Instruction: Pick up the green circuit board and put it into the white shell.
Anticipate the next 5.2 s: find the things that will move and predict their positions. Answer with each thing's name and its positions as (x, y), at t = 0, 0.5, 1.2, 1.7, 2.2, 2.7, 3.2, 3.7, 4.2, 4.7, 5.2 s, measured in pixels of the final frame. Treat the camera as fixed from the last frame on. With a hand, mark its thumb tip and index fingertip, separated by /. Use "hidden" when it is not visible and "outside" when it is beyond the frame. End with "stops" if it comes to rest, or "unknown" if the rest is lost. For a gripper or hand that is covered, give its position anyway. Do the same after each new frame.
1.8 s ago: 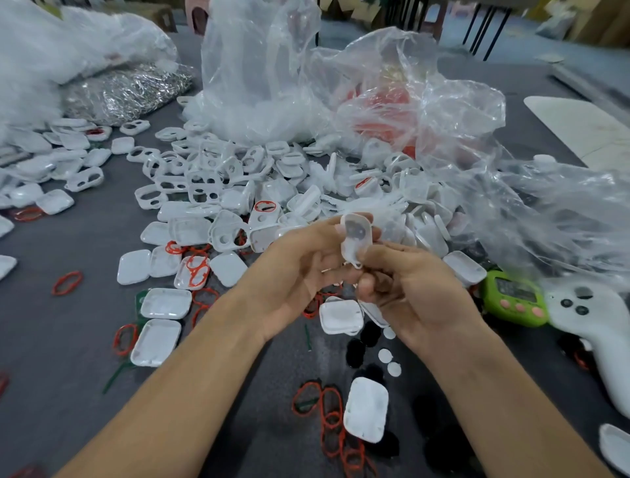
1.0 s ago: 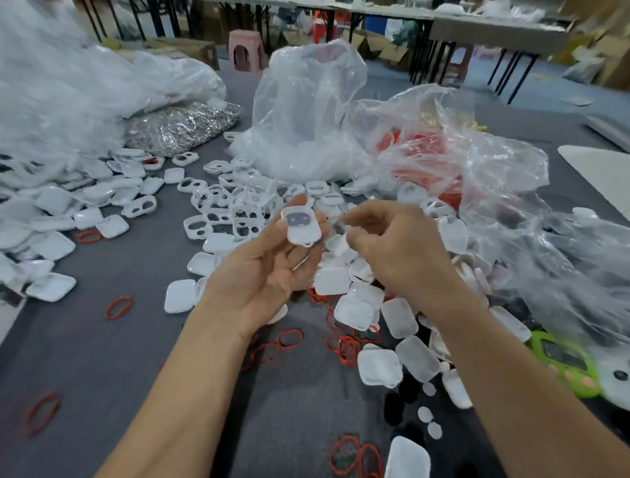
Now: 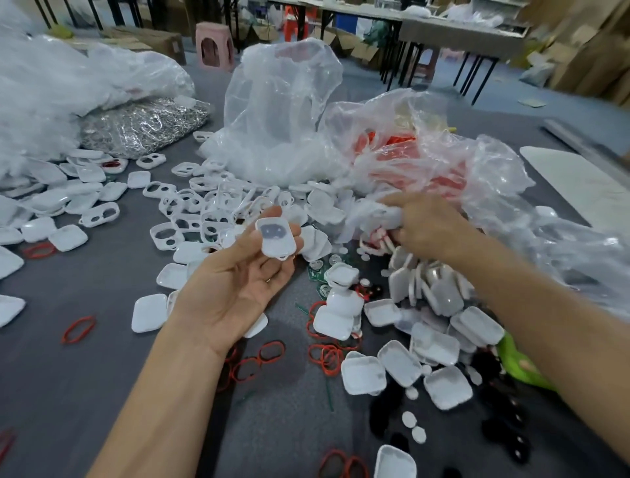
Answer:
white shell with black face and red trim: (276, 238) (260, 231) (237, 224) (250, 228) (256, 231) (255, 230) (261, 233) (265, 234) (283, 242) (254, 233) (261, 234)
left hand: (266, 232)/(284, 210) (252, 227)/(272, 207) (228, 223)/(247, 199) (240, 224)/(258, 200) (246, 227)/(266, 205) (244, 226)/(262, 203) (248, 229)/(269, 207) (253, 231)/(271, 207) (274, 238)/(291, 213) (245, 229)/(263, 208) (252, 232)/(268, 209)
right hand: (398, 229)/(379, 199) (366, 281)/(368, 280) (322, 222)/(283, 176) (299, 252)/(290, 221) (308, 245)/(300, 228) (351, 194)/(353, 201) (335, 219)/(326, 231) (321, 221)/(314, 220) (369, 276)/(357, 244) (363, 306)/(354, 287) (314, 376)/(301, 379)

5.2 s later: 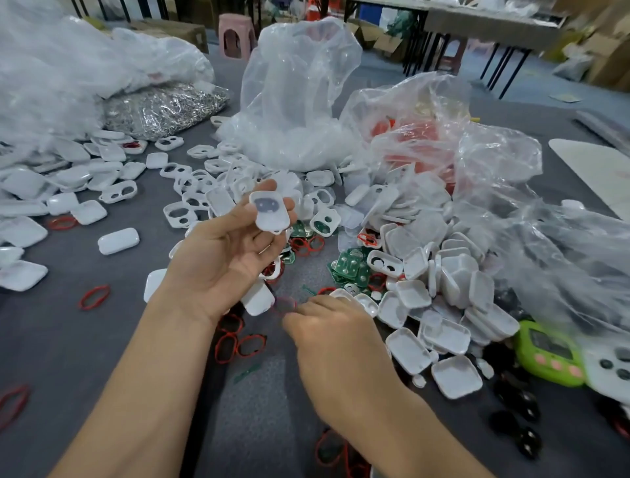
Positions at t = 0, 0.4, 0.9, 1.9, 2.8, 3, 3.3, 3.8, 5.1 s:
white shell with black face and red trim: (270, 212) (282, 219) (309, 232) (369, 261) (372, 292) (372, 295) (373, 298) (375, 300) (368, 299)
green circuit board: (381, 271) (382, 266) (384, 259) (401, 268) (386, 278) (382, 286) (379, 293) (377, 296) (368, 294)
left hand: (261, 209)/(278, 186) (273, 216)/(290, 193) (300, 229)/(320, 207) (365, 263)/(381, 233) (369, 284)/(390, 265) (371, 284)/(393, 265) (371, 286)/(392, 269) (370, 292)/(392, 277) (370, 303)/(389, 277)
right hand: (317, 356)/(304, 357) (309, 363)/(305, 372) (379, 267)/(372, 251) (408, 266)/(413, 250) (395, 273)/(406, 269) (391, 278)/(398, 275) (386, 282)/(388, 279) (378, 282)/(385, 273) (376, 278)/(391, 293)

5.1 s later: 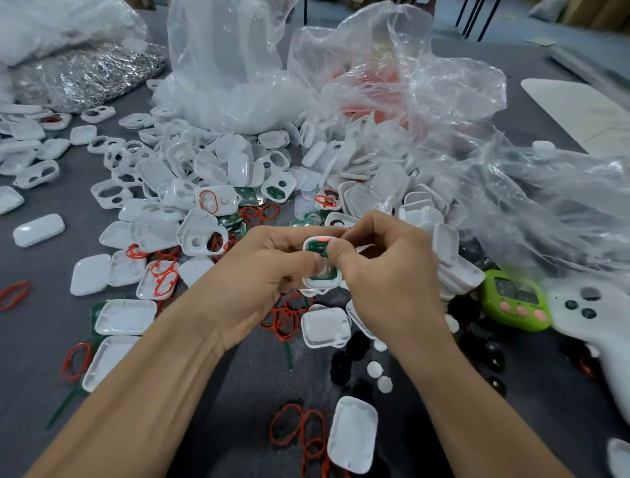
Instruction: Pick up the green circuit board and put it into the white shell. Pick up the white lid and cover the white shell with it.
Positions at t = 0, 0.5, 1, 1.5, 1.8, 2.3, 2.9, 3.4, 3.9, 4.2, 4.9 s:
white shell with black face and red trim: (321, 264) (322, 263) (319, 257) (317, 253) (305, 247) (303, 247) (306, 246) (310, 251) (316, 254) (319, 248) (332, 248)
green circuit board: (321, 259) (321, 261) (319, 250) (318, 247) (305, 246) (303, 246) (305, 245) (307, 250) (311, 259) hidden hidden
white lid: hidden hidden hidden hidden hidden (399, 210) (346, 238) (328, 237) (322, 246) (321, 244) (332, 247)
left hand: (324, 268)/(344, 238) (313, 261)/(345, 238) (311, 256)/(346, 233) (315, 252)/(345, 227) (301, 241)/(322, 224) (300, 244)/(320, 229) (305, 241)/(325, 227) (302, 230)/(335, 224) (317, 243)/(333, 222) (319, 237)/(337, 218) (329, 244)/(348, 219)
right hand: (328, 240)/(343, 255) (327, 238)/(336, 250) (316, 256)/(329, 241) (316, 251)/(329, 239) (377, 218)/(374, 211) (401, 223)/(409, 202) (355, 260)/(352, 238) (341, 244)/(336, 228) (341, 238)/(328, 234) (338, 232)/(328, 238) (329, 228)/(326, 226)

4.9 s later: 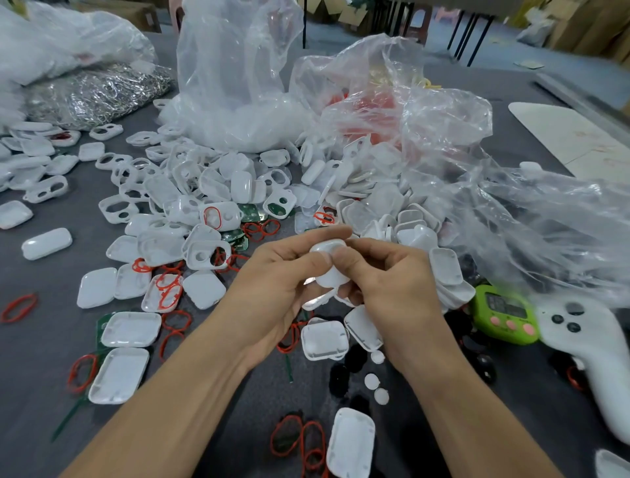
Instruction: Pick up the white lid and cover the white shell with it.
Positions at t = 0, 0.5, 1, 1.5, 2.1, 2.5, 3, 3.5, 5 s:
white shell with black face and red trim: (331, 264) (333, 269) (326, 261) (330, 262) (329, 261) (330, 248) (346, 268) (329, 265) (326, 266)
white lid: (331, 263) (332, 268) (326, 257) (329, 259) (330, 258) (335, 245) hidden hidden hidden
left hand: (327, 260)/(346, 236) (331, 260)/(353, 238) (326, 272)/(337, 231) (326, 252)/(339, 226) (329, 247)/(330, 226) (323, 238)/(321, 215) (334, 265)/(351, 243) (331, 250)/(337, 238) (333, 273)/(345, 237)
right hand: (328, 245)/(325, 244) (332, 249)/(329, 256) (332, 274)/(333, 256) (340, 263)/(339, 249) (335, 259)/(332, 237) (330, 252)/(316, 245) (348, 268)/(319, 264) (318, 283)/(301, 261) (320, 286)/(302, 261)

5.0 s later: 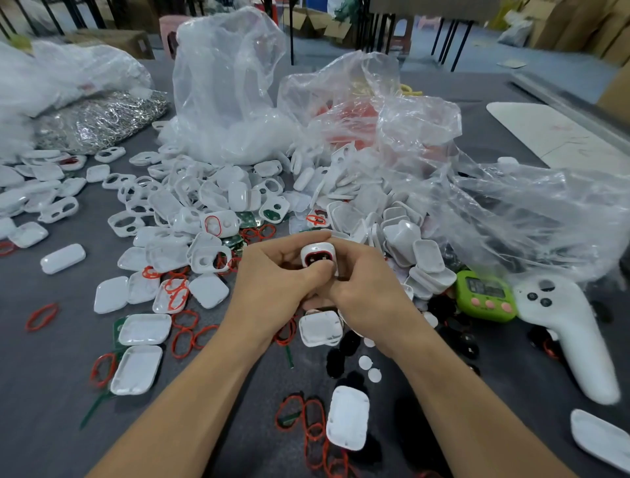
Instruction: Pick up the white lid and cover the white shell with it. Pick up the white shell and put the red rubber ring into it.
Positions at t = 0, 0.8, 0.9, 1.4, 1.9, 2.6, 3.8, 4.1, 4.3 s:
white shell with black face and red trim: (318, 260) (326, 261) (323, 261) (345, 272) (422, 329) (478, 408) (451, 351) stops
white shell with two holes: (274, 209) (274, 209) (274, 209) (274, 209) (274, 209) (274, 209) (274, 209) (278, 204) (288, 205)
left hand: (325, 265)/(334, 233) (308, 269)/(338, 240) (307, 268)/(335, 240) (298, 250)/(325, 244) (350, 300)/(369, 268) (323, 324)/(344, 315) (228, 223)/(237, 212) (273, 208)/(279, 188) (273, 206)/(283, 200)
right hand: (316, 280)/(298, 258) (318, 282)/(305, 260) (314, 281)/(301, 261) (339, 292)/(326, 264) (407, 336)/(406, 310) (390, 397)/(380, 376) (323, 256)/(321, 255) (307, 269)/(316, 267) (308, 264)/(320, 260)

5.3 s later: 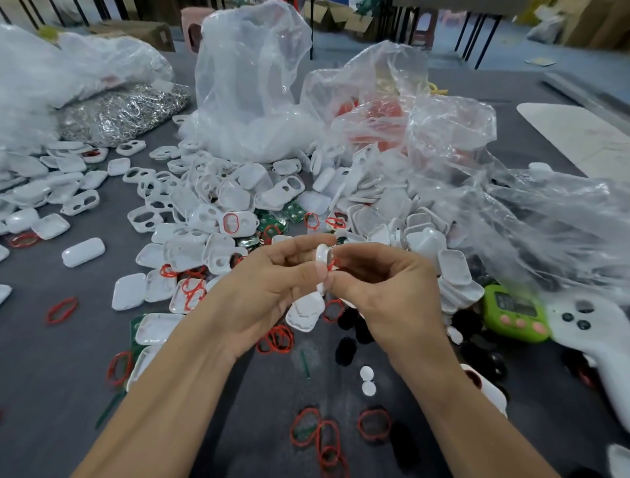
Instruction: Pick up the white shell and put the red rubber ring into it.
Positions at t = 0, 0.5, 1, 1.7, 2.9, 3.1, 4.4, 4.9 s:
white shell with two holes: (322, 266) (334, 268) (334, 273) (339, 318) (350, 299) (353, 299) (355, 283) (350, 282)
red rubber ring: (331, 262) (345, 262) (343, 272) (348, 305) (351, 282) (351, 282) (355, 277) (350, 276)
left hand: (330, 275)/(340, 245) (338, 275)/(343, 242) (335, 291)/(342, 257) (341, 304)/(369, 303) (346, 280)/(371, 284) (347, 281)/(375, 283) (347, 272)/(367, 267) (345, 263)/(363, 271)
right hand: (320, 276)/(329, 250) (336, 271)/(343, 247) (338, 284)/(334, 257) (343, 329)/(366, 301) (360, 276)/(348, 265) (357, 267)/(347, 266) (367, 271)/(360, 260) (358, 270)/(350, 260)

